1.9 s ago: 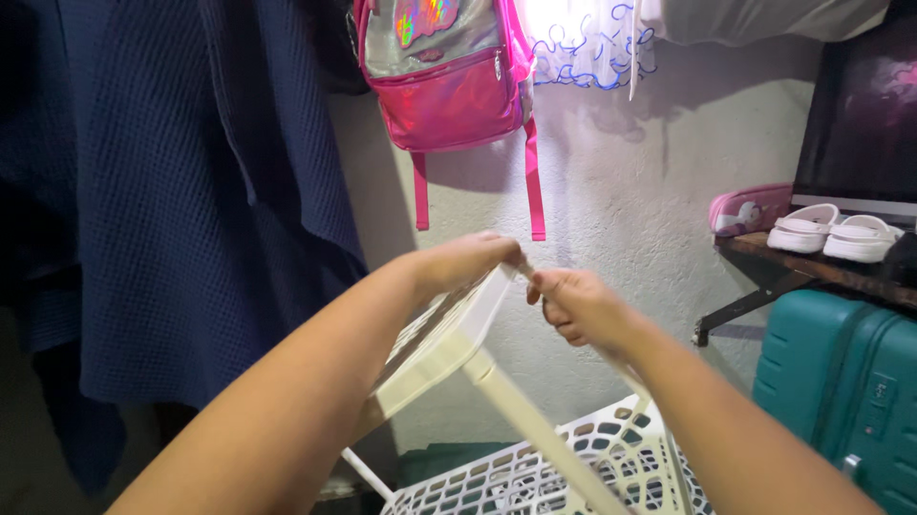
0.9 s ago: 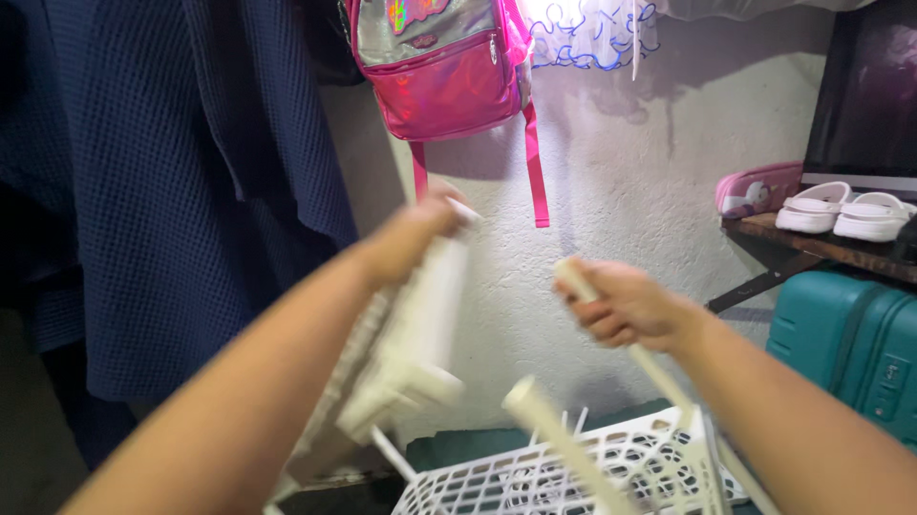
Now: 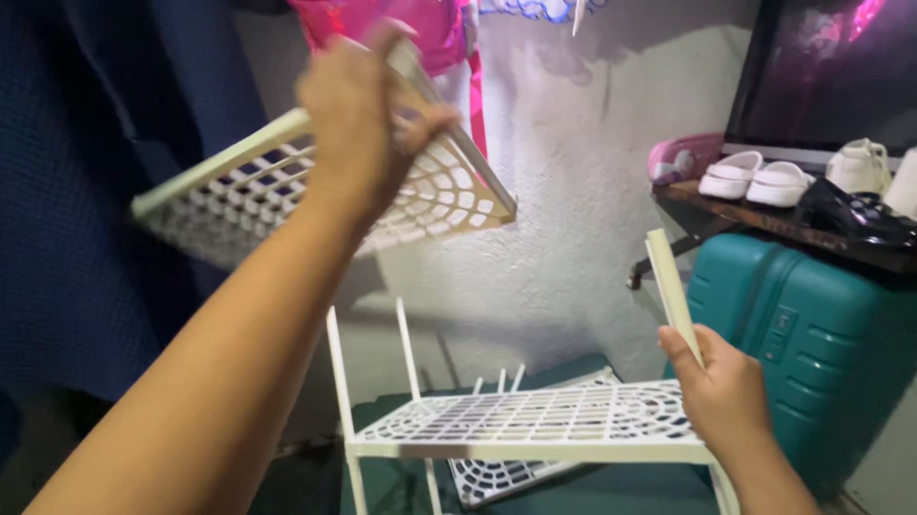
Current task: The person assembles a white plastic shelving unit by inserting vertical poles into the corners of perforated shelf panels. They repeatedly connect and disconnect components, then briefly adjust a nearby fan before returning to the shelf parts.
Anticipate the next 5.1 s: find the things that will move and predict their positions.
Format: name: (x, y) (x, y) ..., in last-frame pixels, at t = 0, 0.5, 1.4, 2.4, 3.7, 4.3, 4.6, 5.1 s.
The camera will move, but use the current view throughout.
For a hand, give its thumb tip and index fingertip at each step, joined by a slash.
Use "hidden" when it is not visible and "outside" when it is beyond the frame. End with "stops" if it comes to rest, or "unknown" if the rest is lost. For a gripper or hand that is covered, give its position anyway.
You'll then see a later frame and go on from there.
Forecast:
white perforated shelf panel: (327, 186) (451, 269) (411, 388) stops
white perforated shelf panel: (530, 422) (536, 440) (488, 419) (470, 410) (457, 413) (466, 408) (469, 411) (485, 420)
white perforated shelf panel with legs: hidden (643, 513) (589, 504) (583, 510) outside outside outside outside
white plastic pole: (685, 332) (702, 361) (625, 281) (562, 275) hidden hidden hidden hidden
white plastic pole: (663, 293) (636, 291) (587, 265) (551, 241) (524, 254) (570, 260) (571, 272) (613, 268)
white plastic pole: (340, 372) (274, 436) (293, 430) (279, 428) (246, 449) (266, 412) (270, 410) (282, 396)
white plastic pole: (408, 348) (356, 364) (353, 370) (349, 376) (328, 385) (346, 367) (350, 366) (363, 355)
white plastic pole: hidden hidden hidden hidden (624, 394) (632, 390) (648, 418) (662, 446)
left hand: (448, 132)/(396, 47) (537, 282)/(571, 252) (549, 444)/(564, 378) (497, 437)/(525, 382) (446, 474)/(473, 405) (458, 464)/(494, 395) (471, 475)/(500, 405) (462, 487)/(508, 421)
right hand: (665, 331)/(669, 348) (684, 372)/(679, 378) (632, 283)/(618, 298) (569, 273)/(560, 299) (604, 287)/(593, 290) (571, 252)/(570, 281) (573, 268)/(576, 289) (622, 254)/(618, 289)

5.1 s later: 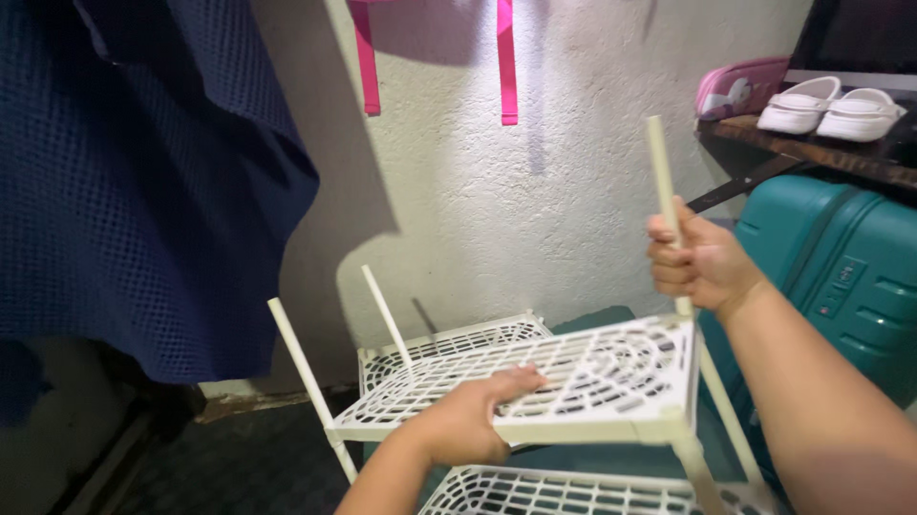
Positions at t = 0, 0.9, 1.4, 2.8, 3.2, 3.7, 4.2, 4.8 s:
white perforated shelf panel: (523, 383) (517, 364) (676, 390) (631, 405) (654, 444) (556, 435) (549, 439) (568, 448)
white perforated shelf panel with legs: (587, 498) (586, 490) outside outside outside outside outside outside
white plastic pole: (302, 360) (301, 355) (510, 281) (472, 302) (487, 318) (548, 294) (567, 329) hidden
white plastic pole: (387, 315) (382, 313) (505, 295) (450, 291) (503, 256) (491, 238) (466, 266) (546, 231)
white plastic pole: (728, 415) (732, 437) (768, 490) (690, 475) hidden hidden hidden hidden
left hand: (500, 454)/(547, 384) (522, 414)/(538, 355) (472, 401)/(430, 372) (475, 419)/(465, 416) (482, 434)/(478, 430) (431, 438)/(430, 406) (420, 429)/(425, 454) (458, 400)/(452, 377)
right hand: (680, 198)/(675, 239) (643, 310)/(619, 294) (682, 390)/(686, 393) (469, 315)/(450, 330) (450, 328)/(474, 368) (561, 315)/(565, 309) (552, 314)/(558, 287) (509, 239)/(516, 265)

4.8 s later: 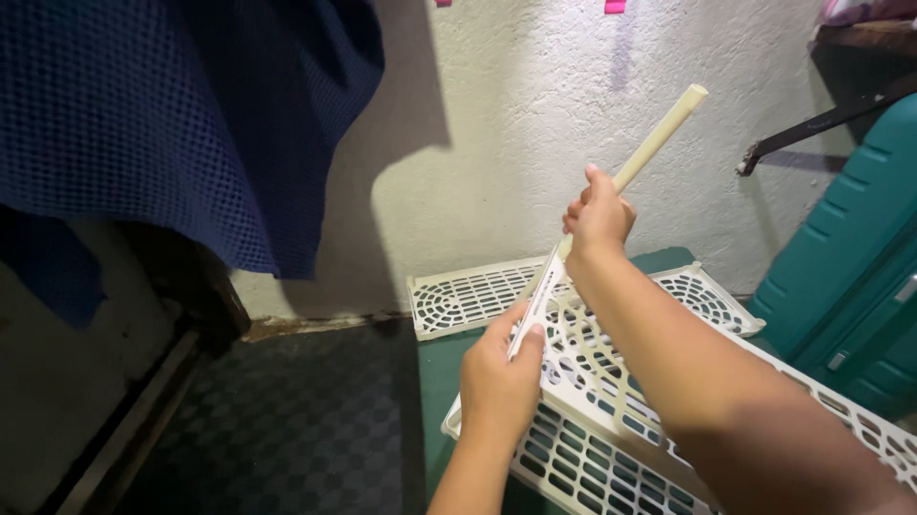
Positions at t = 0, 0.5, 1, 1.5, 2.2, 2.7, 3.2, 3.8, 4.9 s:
white perforated shelf panel: (652, 386) (667, 396) (677, 395) (638, 391) (673, 379) (694, 354) (698, 355) (707, 367) (695, 289)
white perforated shelf panel with legs: (595, 465) (586, 471) (579, 474) (562, 471) (594, 474) (585, 480) (587, 480) (574, 469) (601, 442)
white plastic pole: (632, 167) (655, 171) (649, 178) (702, 107) hidden hidden hidden hidden hidden
white plastic pole: hidden hidden hidden hidden hidden (768, 432) (770, 426) (782, 470) (739, 448)
left hand: (536, 331)/(524, 310) (545, 340)/(538, 308) (536, 333)/(533, 305) (502, 347)/(503, 322) (478, 337)/(475, 317) (503, 343)/(487, 328) (522, 369)/(514, 368) (516, 346)/(508, 346) (492, 328)/(481, 330)
right hand: (588, 175)/(594, 203) (612, 171)/(610, 198) (606, 188)/(602, 203) (672, 105)/(670, 157) (546, 334)/(534, 310) (544, 319)/(526, 290) (522, 335)/(505, 300) (525, 331)/(507, 287) (713, 307)/(720, 276)

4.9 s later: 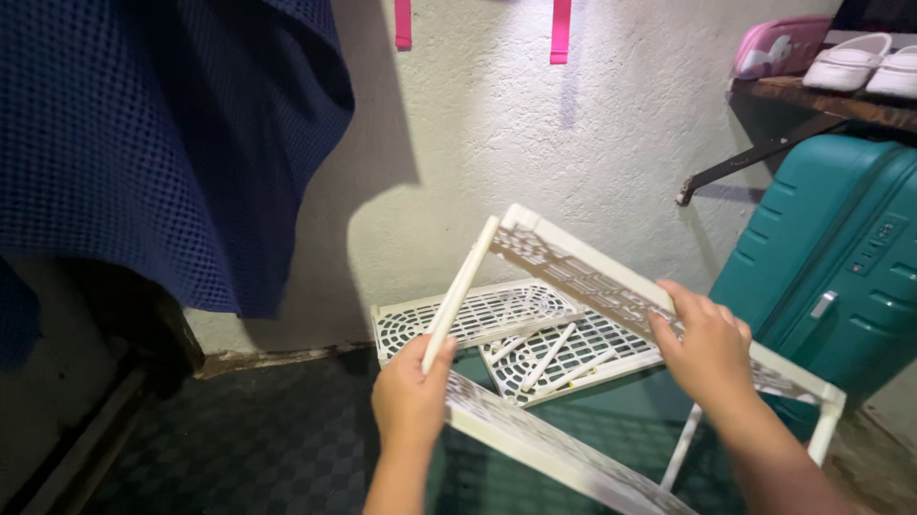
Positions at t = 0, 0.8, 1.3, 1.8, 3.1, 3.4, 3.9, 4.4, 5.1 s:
white perforated shelf panel: (638, 300) (593, 284) (577, 379) (625, 386) (540, 367) (553, 336) (594, 325) (556, 306) (574, 300)
white perforated shelf panel with legs: (559, 451) (496, 392) (466, 447) (482, 467) (540, 388) (548, 424) (618, 434) (653, 423) (671, 423)
white plastic pole: (682, 446) hidden hidden hidden hidden hidden hidden (738, 289) (769, 285)
left hand: (452, 344)/(442, 347) (427, 339)/(386, 301) (450, 340)/(438, 327) (499, 364)/(486, 366) (411, 348)/(375, 299) (407, 329)/(376, 276) (576, 407)/(563, 327) (645, 339)/(659, 278) (627, 341)/(654, 272)
right hand: (655, 316)/(660, 288) (685, 348)/(676, 303) (618, 344)/(611, 325) (490, 415)/(463, 351) (690, 390)/(685, 379) (738, 354)/(721, 322) (756, 323)/(738, 288) (746, 340)/(690, 333) (762, 306)/(747, 280)

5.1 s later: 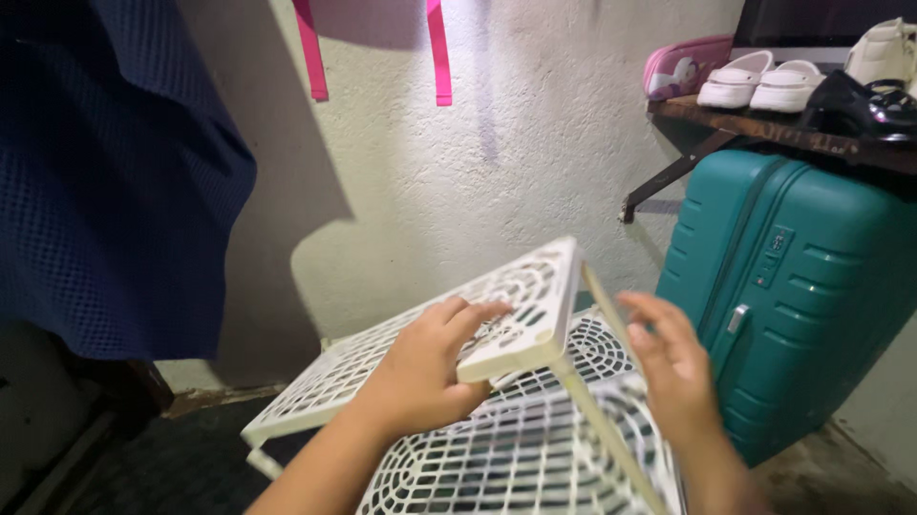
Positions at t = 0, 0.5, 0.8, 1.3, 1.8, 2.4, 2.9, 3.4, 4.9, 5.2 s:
white perforated shelf panel: (423, 348) (441, 338) (425, 344) (408, 330) (391, 347) (412, 292) (437, 313) (406, 342) (414, 348) (470, 313)
white perforated shelf panel with legs: (516, 465) (522, 476) (513, 468) (515, 469) (512, 468) (542, 467) (575, 481) (549, 462) (560, 450) (556, 454)
white plastic pole: (609, 315) (645, 363) (628, 337) (618, 335) (611, 322) (666, 351) (701, 388) (611, 313) (632, 314) (637, 318)
left hand: (476, 383)/(504, 311) (457, 367)/(491, 308) (457, 361)/(488, 302) (410, 356)/(451, 285) (450, 358)/(486, 294) (450, 309)/(485, 239) (519, 357)/(547, 298) (586, 429)/(597, 373) (379, 358)/(380, 338) (440, 346)/(430, 307)
right hand: (640, 330)/(631, 304) (616, 288)/(591, 300) (595, 279)/(587, 276) (580, 257)/(562, 279) (585, 269)/(574, 275) (654, 312)/(655, 305) (695, 368)/(682, 366) (588, 298)/(587, 279) (630, 318)/(619, 298) (633, 324)/(619, 303)

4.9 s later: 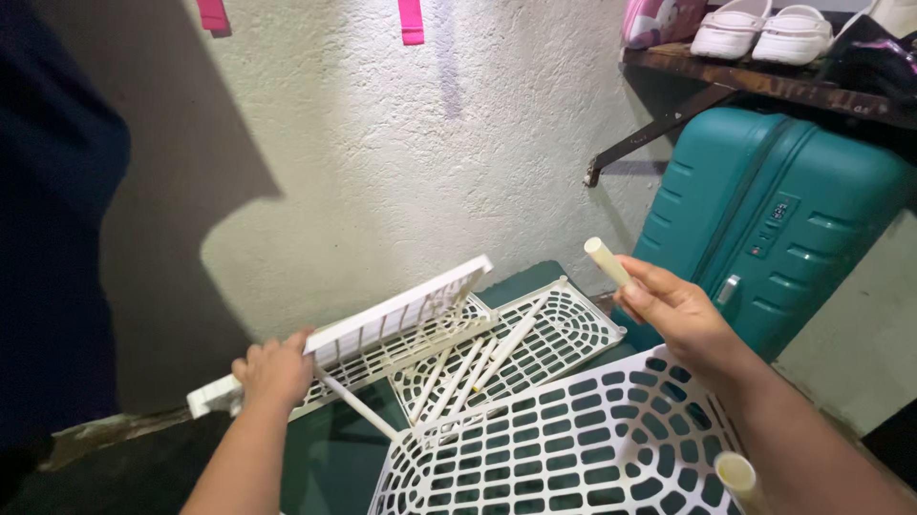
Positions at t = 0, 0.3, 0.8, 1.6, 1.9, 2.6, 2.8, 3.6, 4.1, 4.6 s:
white perforated shelf panel: (351, 336) (419, 290) (397, 393) stops
white perforated shelf panel with legs: (559, 451) (556, 457) (536, 476) outside (390, 506) (221, 480) (216, 481) (135, 487) (154, 510) (162, 498)
white plastic pole: (628, 283) (635, 288) (482, 252) (464, 373) (505, 369) (553, 428) (526, 428) (527, 269) (502, 268) (617, 373)
left hand: (311, 357)/(308, 332) (388, 334)/(370, 288) (586, 340)/(574, 296) (477, 369)/(446, 336) (429, 341)/(370, 358) (333, 377)/(290, 388) (319, 391)/(277, 408) (156, 480)/(129, 469) (208, 482)/(181, 472) (205, 487)/(183, 467)
right hand: (629, 289)/(607, 264) (635, 297)/(609, 271) (487, 264)/(478, 230) (416, 343)/(461, 361) (448, 319)/(427, 245) (453, 317)/(438, 353) (435, 338)/(432, 364) (492, 260)/(506, 248) (466, 268)/(486, 255) (638, 336)/(616, 381)

